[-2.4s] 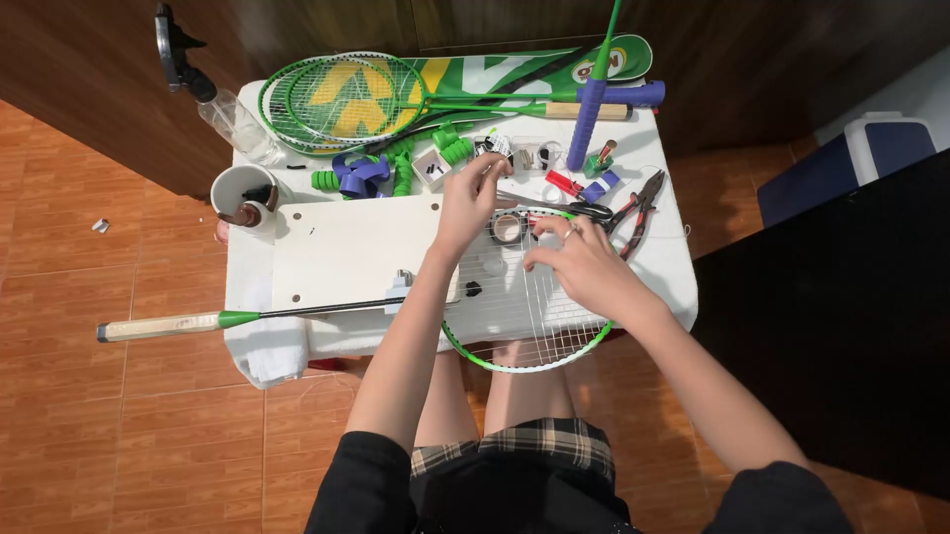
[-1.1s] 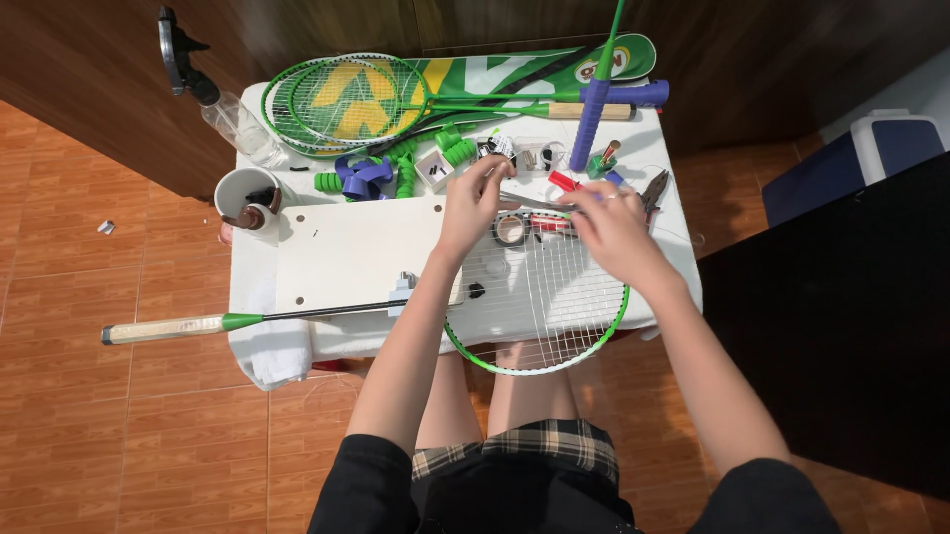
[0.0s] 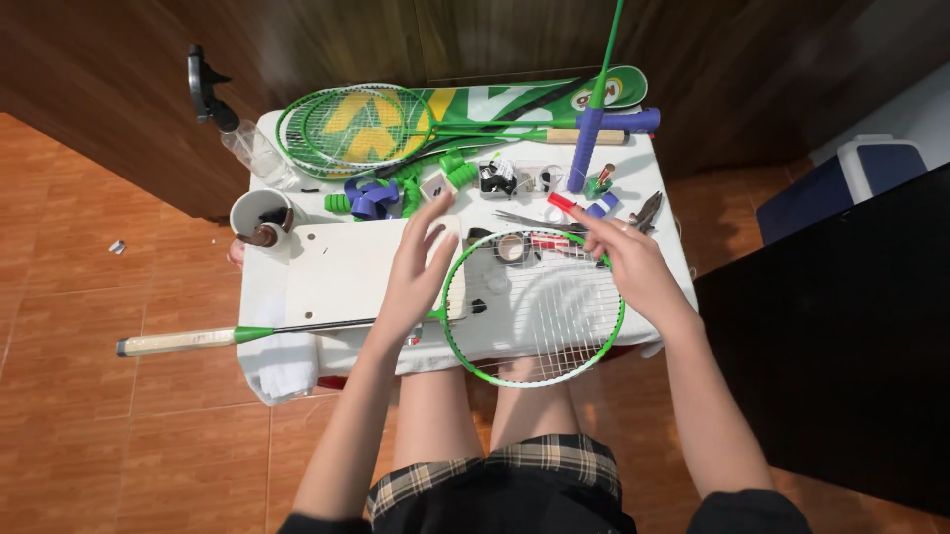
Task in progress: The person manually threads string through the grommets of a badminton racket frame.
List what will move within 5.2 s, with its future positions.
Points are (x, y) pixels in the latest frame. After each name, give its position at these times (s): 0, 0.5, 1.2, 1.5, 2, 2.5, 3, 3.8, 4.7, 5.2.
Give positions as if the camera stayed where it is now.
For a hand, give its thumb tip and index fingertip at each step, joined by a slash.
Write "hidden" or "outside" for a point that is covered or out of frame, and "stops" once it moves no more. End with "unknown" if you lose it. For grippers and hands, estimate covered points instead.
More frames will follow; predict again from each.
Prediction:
thin white racket string: (546, 211) (518, 211) (511, 226) (511, 230) (512, 237) (511, 240) (511, 242) (505, 252) (498, 263) (499, 266)
left hand: (454, 237)/(450, 195) (448, 420)/(469, 415) (504, 295)/(535, 285) (487, 271)/(514, 250) (480, 267)/(515, 250) (480, 262)/(516, 251) (479, 262)/(517, 251) (469, 276)/(505, 256) (462, 277)/(502, 268) (465, 278)/(506, 268)
right hand: (603, 240)/(574, 208) (540, 204)/(523, 209) (518, 216)/(510, 223) (517, 225)/(511, 229) (517, 234)/(513, 236) (513, 235)/(513, 237) (518, 238)/(512, 239) (510, 251)/(502, 238) (519, 261)/(504, 261) (518, 261)/(510, 263)

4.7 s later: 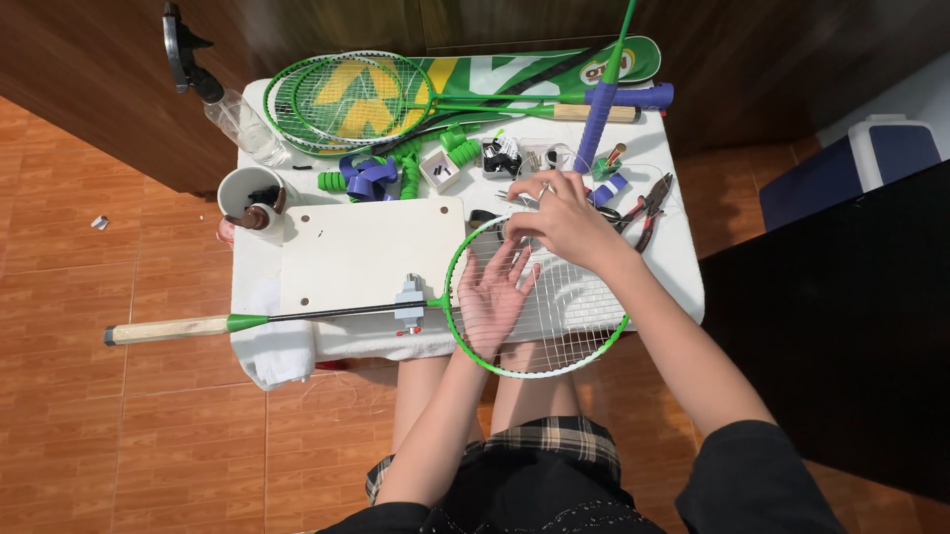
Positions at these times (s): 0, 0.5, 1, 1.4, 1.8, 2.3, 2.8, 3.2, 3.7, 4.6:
thin white racket string: (508, 237) (510, 240) (512, 240) (506, 245) (505, 244) (501, 241) (503, 246) (501, 253) (493, 251) (500, 264)
left hand: (470, 252)/(511, 242) (473, 253)/(515, 243) (473, 260)/(512, 246) (472, 262)/(508, 250) (472, 263)/(512, 244) (469, 271)/(498, 245) (464, 276)/(504, 252) (463, 275)/(510, 255) (462, 282)/(497, 254) (453, 283)/(504, 264)
right hand: (531, 236)/(515, 235) (531, 236)/(522, 238) (531, 235)/(520, 231) (509, 249)/(506, 247) (512, 250)/(505, 230) (519, 251)/(500, 232) (517, 253)/(502, 236) (506, 266)/(502, 254) (507, 265)/(489, 240) (504, 265)/(501, 258)

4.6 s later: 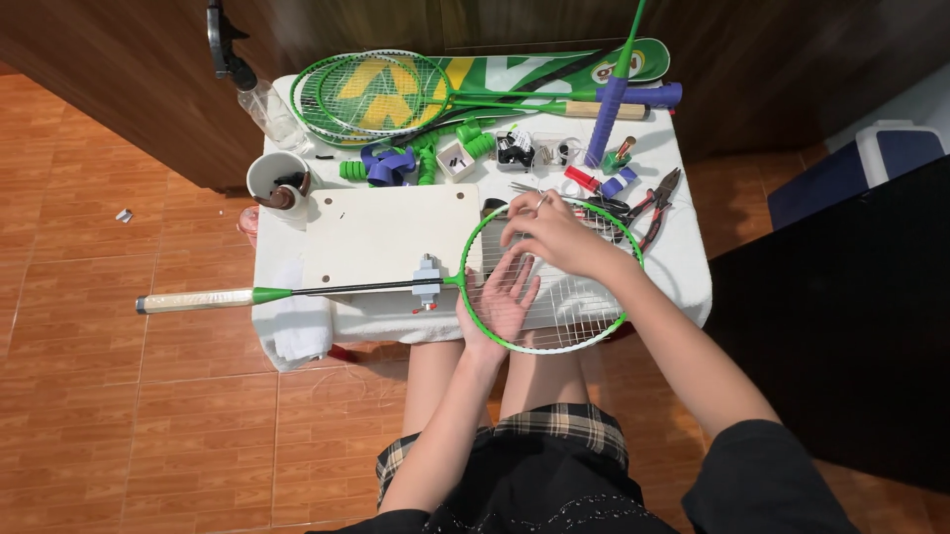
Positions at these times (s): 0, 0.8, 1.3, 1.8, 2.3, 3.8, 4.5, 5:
thin white racket string: (509, 251) (500, 248) (497, 250) (495, 266) (503, 266) (493, 274) (505, 280) (501, 273)
left hand: (464, 269)/(513, 252) (467, 272)/(509, 254) (467, 278)/(504, 256) (466, 284)/(499, 264) (471, 282)/(512, 263) (461, 288)/(501, 267) (475, 290)/(514, 273) (474, 289)/(513, 275)
right hand: (514, 251)/(511, 244) (505, 259)/(495, 233) (504, 260)/(494, 234) (496, 268)/(498, 263) (509, 269)/(507, 262) (501, 275)/(491, 272) (511, 284)/(510, 280) (507, 281)/(499, 265)

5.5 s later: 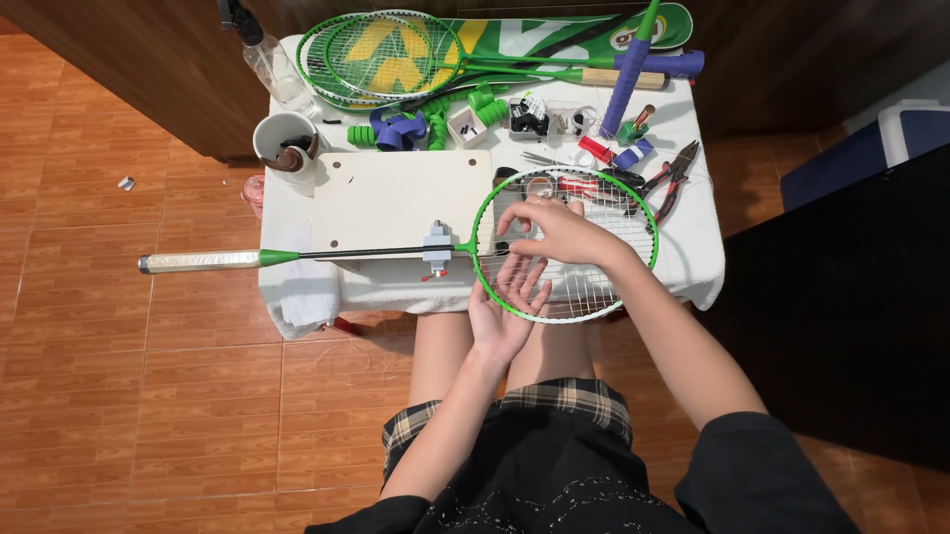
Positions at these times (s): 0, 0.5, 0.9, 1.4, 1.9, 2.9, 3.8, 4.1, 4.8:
thin white racket string: (506, 245) (506, 245) (507, 250) (518, 272) (515, 257) (525, 277) (513, 277) (521, 287) (543, 322)
left hand: (482, 267)/(520, 247) (483, 267)/(519, 248) (470, 271)/(507, 253) (485, 275)/(522, 262) (489, 275)/(524, 260) (494, 287)/(529, 270) (486, 291)/(524, 276) (491, 291)/(530, 280) (507, 288)/(550, 275)
right hand: (514, 253)/(506, 237) (516, 259)/(501, 231) (513, 256)/(504, 241) (527, 271)/(522, 270) (522, 268)/(516, 245) (531, 280)/(528, 275) (520, 279)/(514, 276) (539, 284)/(535, 280) (552, 329)/(549, 326)

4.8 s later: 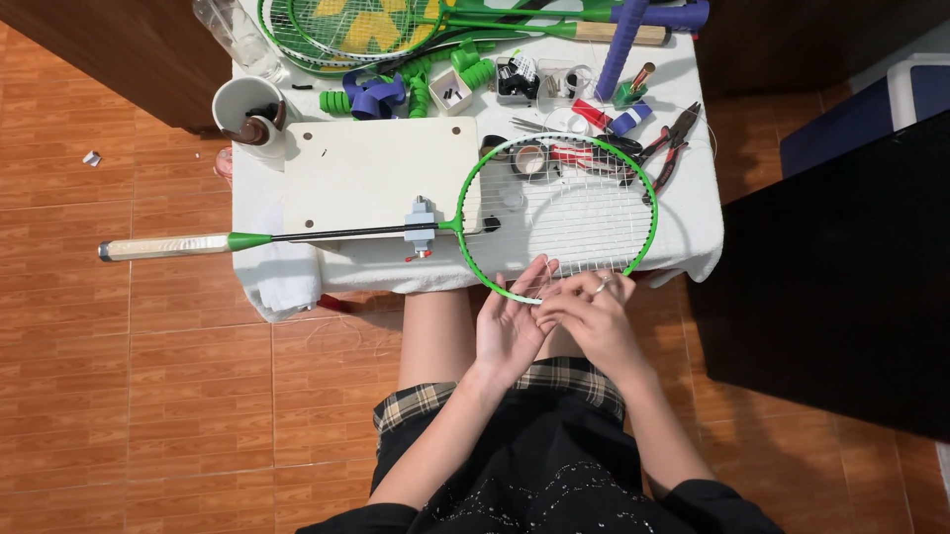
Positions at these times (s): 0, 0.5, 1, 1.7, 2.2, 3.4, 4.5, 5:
thin white racket string: (537, 309) (546, 266) (524, 268) (535, 268) (534, 284) (548, 281) (544, 272) (540, 272)
left hand: (499, 274)/(544, 259) (494, 275)/(542, 262) (494, 283)/(537, 269) (490, 276)/(545, 260) (493, 279)/(546, 266) (509, 281)/(553, 280) (550, 280)/(559, 280) (530, 275)/(549, 270)
right hand: (546, 315)/(544, 313) (554, 266)/(550, 261) (528, 275)/(526, 266) (547, 271)/(538, 270) (544, 286)/(536, 285) (570, 277)/(567, 271) (574, 266)/(563, 269) (571, 260)/(557, 267)

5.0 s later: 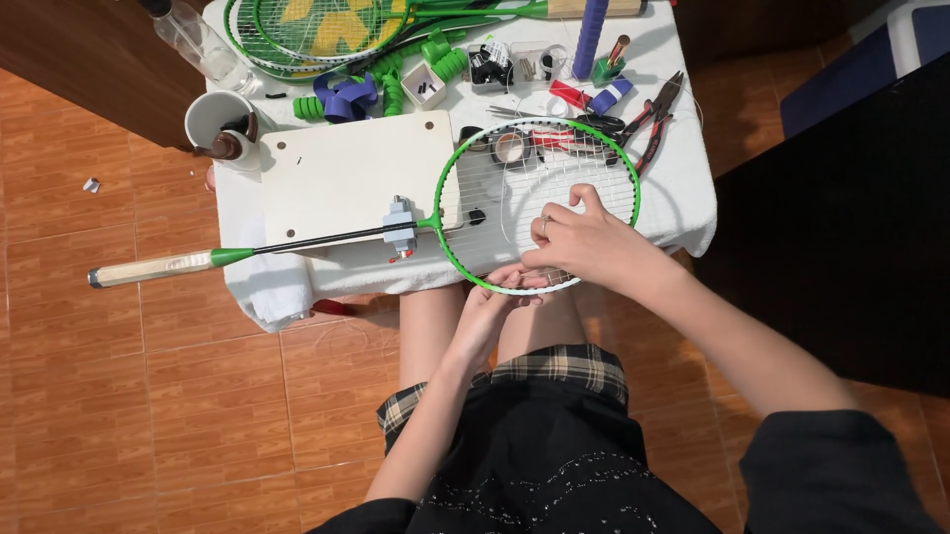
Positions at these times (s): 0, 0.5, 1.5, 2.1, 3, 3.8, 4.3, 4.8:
thin white racket string: (522, 270) (521, 269) (521, 269) (542, 291) (553, 311) (598, 335) (530, 372) (535, 300)
left hand: (513, 273)/(533, 266) (522, 275)/(536, 263) (513, 272)/(532, 261) (549, 309)/(560, 301) (569, 347)/(573, 356) (532, 320)/(542, 317) (526, 297)/(550, 304) (522, 300)/(546, 307)
right hand: (550, 256)/(538, 264) (548, 256)/(534, 262) (550, 255)/(538, 259) (551, 271)/(552, 264) (549, 319)/(545, 310) (872, 381)/(892, 370) (540, 313)/(532, 312) (705, 449)/(704, 462)

